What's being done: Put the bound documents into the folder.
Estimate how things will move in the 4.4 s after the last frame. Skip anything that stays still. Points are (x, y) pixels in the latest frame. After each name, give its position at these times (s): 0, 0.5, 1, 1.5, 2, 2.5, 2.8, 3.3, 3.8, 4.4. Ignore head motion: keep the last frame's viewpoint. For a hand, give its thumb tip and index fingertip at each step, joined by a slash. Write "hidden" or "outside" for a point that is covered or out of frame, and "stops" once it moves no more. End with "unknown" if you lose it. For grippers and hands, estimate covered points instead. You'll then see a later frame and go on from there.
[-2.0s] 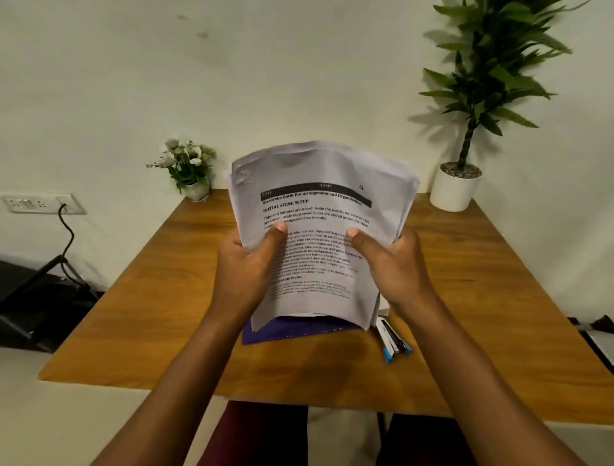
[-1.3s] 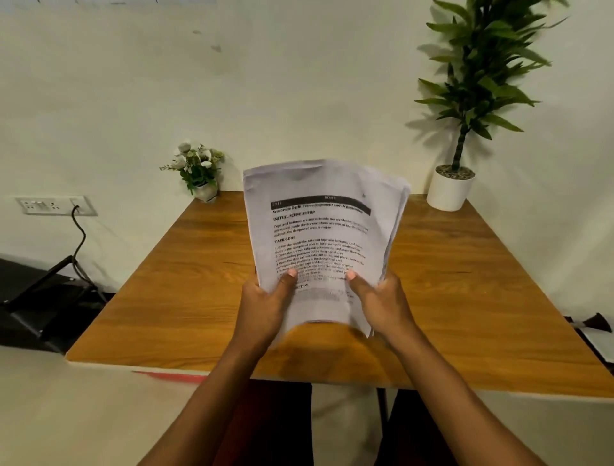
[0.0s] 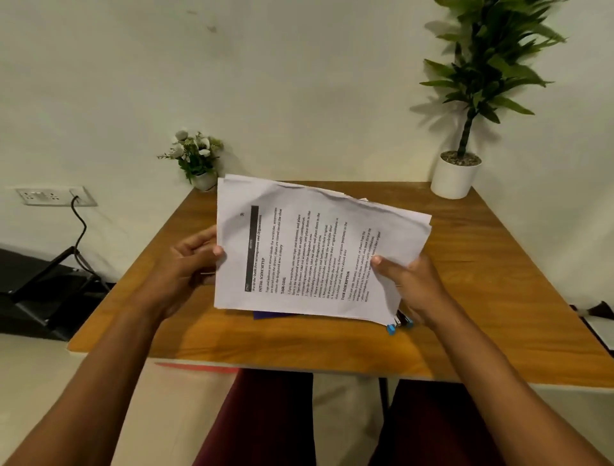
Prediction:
printed document with black header bar: (312, 253) (303, 271) (304, 263) (290, 236) (330, 241) (327, 232) (328, 232) (324, 239) (304, 228) (304, 223)
left hand: (222, 243)/(227, 228) (249, 271)/(246, 261) (249, 281)/(243, 267) (250, 277)/(242, 259) (288, 294)/(283, 280) (295, 233)/(295, 223) (293, 236)/(293, 230) (291, 263)/(292, 252) (279, 262)/(279, 253) (277, 262)/(268, 245)
right hand: (369, 258)/(370, 243) (356, 277)/(360, 269) (358, 284)/(360, 276) (370, 258)/(373, 247) (352, 264)/(359, 243) (354, 237)/(353, 231) (356, 241)/(355, 233) (354, 260)/(351, 255) (351, 267)/(350, 260) (352, 263)/(356, 243)

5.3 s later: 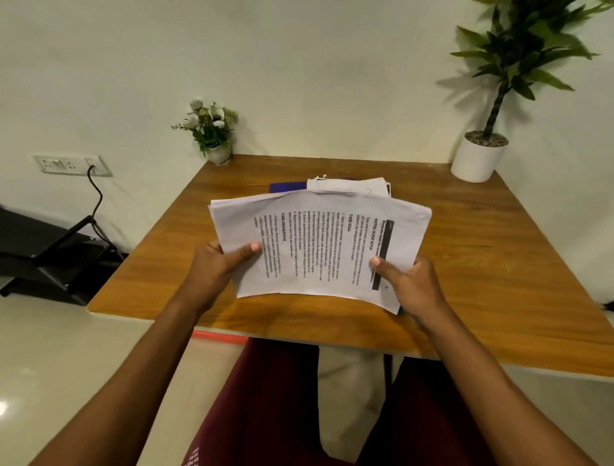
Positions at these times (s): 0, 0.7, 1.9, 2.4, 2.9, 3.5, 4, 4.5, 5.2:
printed document with black header bar: (319, 248) (315, 243) (355, 204) (343, 212) (335, 224) (330, 253) (316, 305) (321, 310) (322, 303)
blue and silver stapler: (407, 295) (407, 295) (407, 295) (407, 295) (407, 295) (404, 286) (403, 281) (405, 248) (327, 200)
left hand: (256, 247)/(257, 232) (263, 258)/(260, 234) (269, 233)/(259, 212) (307, 214)/(309, 205) (305, 240)/(306, 228) (296, 216)/(302, 216) (302, 256)/(305, 259) (302, 258)/(303, 265) (303, 259)/(303, 265)
right hand: (372, 256)/(377, 245) (369, 258)/(375, 245) (383, 223)/(385, 200) (374, 221)/(376, 213) (365, 242)/(366, 231) (360, 274)/(353, 254) (385, 292)/(408, 284) (398, 253)/(393, 260) (328, 205)/(323, 200)

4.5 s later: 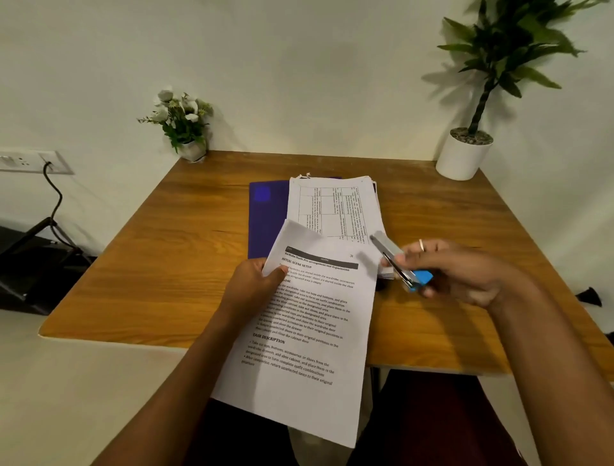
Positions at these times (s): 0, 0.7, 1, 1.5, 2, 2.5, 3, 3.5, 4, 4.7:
printed document with black header bar: (307, 322) (308, 314) (307, 312) (308, 313) (308, 314) (308, 314) (308, 313) (308, 312) (305, 315) (344, 230)
blue and silver stapler: (400, 262) (313, 207) (317, 209) (311, 217) (317, 218) (308, 221) (306, 219) (357, 194) (417, 245) hidden
left hand: (286, 266)/(287, 274) (286, 266)/(287, 273) (280, 255)/(286, 272) (281, 258)/(287, 256) (276, 260)/(280, 240) (277, 261)/(284, 244) (278, 260)/(287, 254) (278, 260)/(285, 261) (275, 260)/(279, 265) (302, 203)/(301, 216)
right hand: (391, 263)/(384, 269) (313, 209)/(307, 202) (314, 211)/(307, 204) (311, 219)/(302, 213) (318, 216)/(308, 212) (305, 222)/(302, 216) (302, 219)/(301, 215) (357, 184)/(348, 181) (416, 247)/(424, 254) (372, 215)/(377, 209)

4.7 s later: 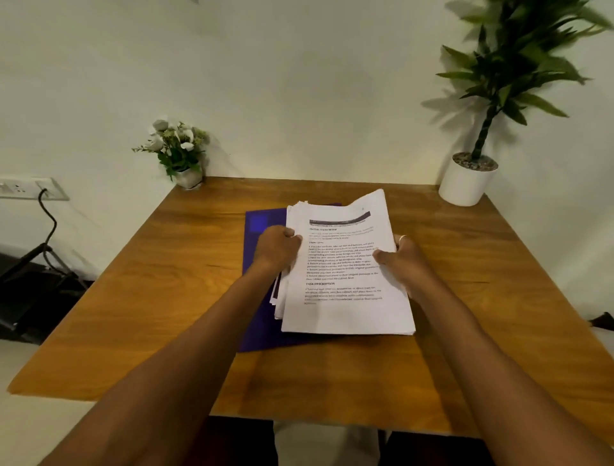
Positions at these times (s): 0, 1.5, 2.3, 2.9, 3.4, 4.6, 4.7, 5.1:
printed document with black header bar: (343, 264) (331, 216) (355, 266) (401, 284) (410, 280) (402, 282) stops
purple plastic envelope folder: (264, 283) (264, 283) (264, 283) (264, 283) (280, 281) (243, 334) (247, 335) (241, 340)
stack of stapled documents: (279, 293) (337, 94) (352, 346) (346, 326) (351, 309) (331, 273) stops
left hand: (299, 236)/(298, 250) (296, 201)/(297, 189) (322, 261)/(324, 261) (312, 274)/(316, 286) (272, 295)/(264, 295) (186, 311)/(190, 312) (185, 317)/(184, 313) (268, 305)/(277, 287)
right hand: (373, 249)/(379, 242) (365, 208)/(370, 194) (386, 258)/(386, 254) (430, 277)/(434, 275) (436, 274)/(444, 272) (259, 321)/(295, 302) (263, 321)/(296, 304) (277, 319)/(284, 301)

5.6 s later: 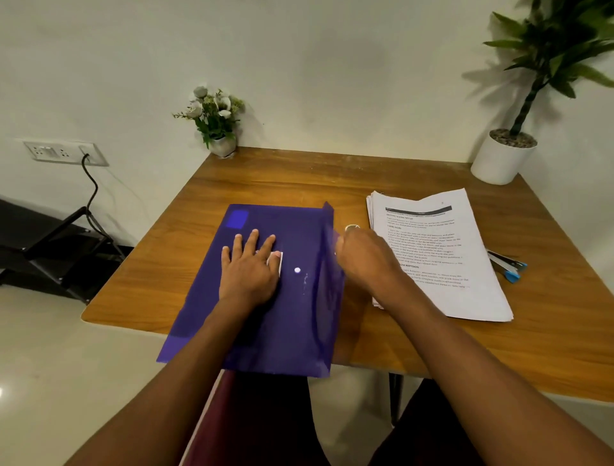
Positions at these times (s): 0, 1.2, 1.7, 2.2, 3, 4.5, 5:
printed document with black header bar: (432, 250) (432, 250) (441, 250) (439, 256) (434, 252) (438, 238) (422, 267)
purple plastic envelope folder: (261, 286) (257, 273) stops
left hand: (276, 252)/(269, 234) (326, 287)/(333, 259) (330, 290)/(332, 258) (321, 287)/(334, 263) (316, 286)/(332, 262) (319, 288)/(337, 268) (321, 285)/(336, 267)
right hand: (351, 240)/(347, 246) (374, 245)/(392, 228) (383, 248)/(395, 251) (381, 247)/(393, 250) (374, 239)/(377, 232) (476, 219)/(474, 214) (455, 225)/(452, 222)

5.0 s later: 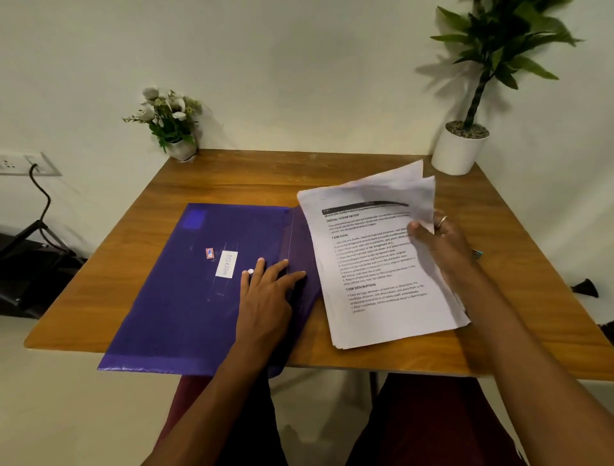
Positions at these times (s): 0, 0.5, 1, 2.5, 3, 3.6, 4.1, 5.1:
printed document with black header bar: (382, 261) (373, 259) (354, 263) (216, 286) (197, 293) stops
purple plastic envelope folder: (216, 283) (216, 283) (207, 285) (226, 282) (201, 289) (210, 287) stops
document printed with a table: hidden hidden hidden (393, 253) (393, 253) (387, 255) (385, 248) (380, 257)
left hand: (285, 287)/(300, 267) (280, 287)/(294, 266) (250, 263)/(250, 269) (259, 255)/(249, 267) (264, 261)/(260, 270) (265, 274)/(289, 253) (269, 262)/(287, 259) (268, 267)/(291, 263)
right hand: (410, 218)/(409, 215) (392, 227)/(403, 214) (370, 238)/(373, 230) (278, 259)/(279, 244) (406, 242)/(438, 221) (411, 231)/(422, 214) (415, 210)/(408, 211) (387, 235)/(376, 238)

